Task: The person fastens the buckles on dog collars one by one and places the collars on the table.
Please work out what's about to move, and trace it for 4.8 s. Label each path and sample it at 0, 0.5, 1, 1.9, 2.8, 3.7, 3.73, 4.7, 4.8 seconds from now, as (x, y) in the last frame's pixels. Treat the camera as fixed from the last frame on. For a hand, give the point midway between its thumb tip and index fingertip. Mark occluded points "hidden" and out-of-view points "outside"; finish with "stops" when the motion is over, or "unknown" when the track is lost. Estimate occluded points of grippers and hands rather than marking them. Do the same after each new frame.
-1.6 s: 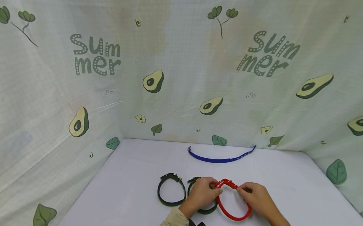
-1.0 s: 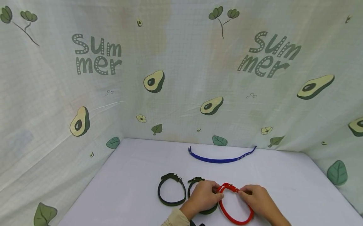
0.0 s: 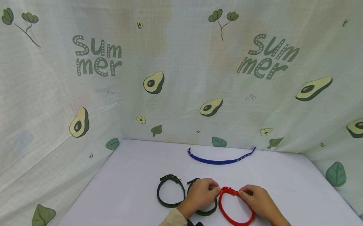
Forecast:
blue dog collar: (221, 163) (221, 163) (221, 163) (221, 163) (221, 163) (222, 166) (222, 167) (225, 178) (226, 180)
left hand: (222, 192) (219, 188) (212, 179) (199, 163) (201, 161) (201, 162) (201, 162) (208, 161) (208, 161)
right hand: (242, 197) (242, 196) (245, 182) (248, 164) (245, 159) (248, 166) stops

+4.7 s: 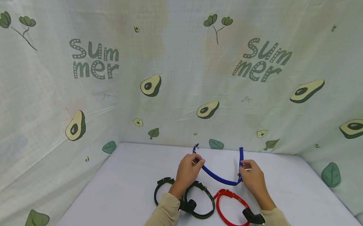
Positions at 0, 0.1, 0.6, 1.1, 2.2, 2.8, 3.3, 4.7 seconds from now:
blue dog collar: (222, 180) (223, 182) (223, 189) (222, 194) (217, 190) (218, 189) (219, 192) (222, 188)
left hand: (205, 163) (205, 162) (202, 160) (205, 165) (207, 161) (211, 164) (218, 170) (224, 171)
right hand: (245, 167) (246, 166) (245, 167) (242, 169) (221, 175) (222, 174) (222, 175) (226, 176)

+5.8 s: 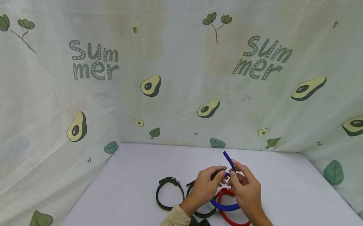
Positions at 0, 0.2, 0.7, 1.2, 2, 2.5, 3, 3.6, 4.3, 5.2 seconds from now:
left hand: (229, 173) (230, 175) (229, 172) (227, 171) (229, 172) (224, 168) (227, 169) (220, 165) (228, 175) (231, 176)
right hand: (234, 168) (235, 169) (236, 170) (236, 168) (237, 172) (230, 174) (228, 173) (232, 175) (232, 173) (232, 171)

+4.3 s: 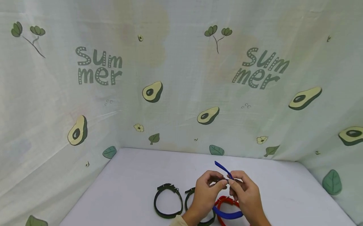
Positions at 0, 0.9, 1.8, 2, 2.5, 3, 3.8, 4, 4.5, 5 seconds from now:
blue dog collar: (228, 197) (228, 197) (228, 198) (229, 198) (227, 199) (226, 200) (224, 194) (224, 196) (223, 199) (220, 196)

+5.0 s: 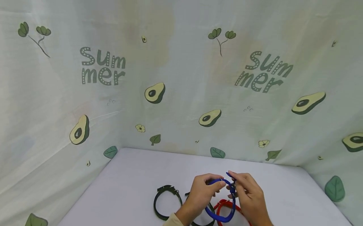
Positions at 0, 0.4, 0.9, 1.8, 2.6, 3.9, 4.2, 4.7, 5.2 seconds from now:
blue dog collar: (220, 200) (217, 198) (215, 197) (216, 196) (215, 194) (217, 191) (214, 188) (217, 189) hidden
left hand: (227, 182) (225, 180) (225, 179) (224, 178) (221, 176) (217, 175) (213, 172) (214, 173) unknown
right hand: (235, 178) (234, 178) (233, 180) (230, 180) (225, 182) (225, 181) (224, 183) (230, 196) unknown

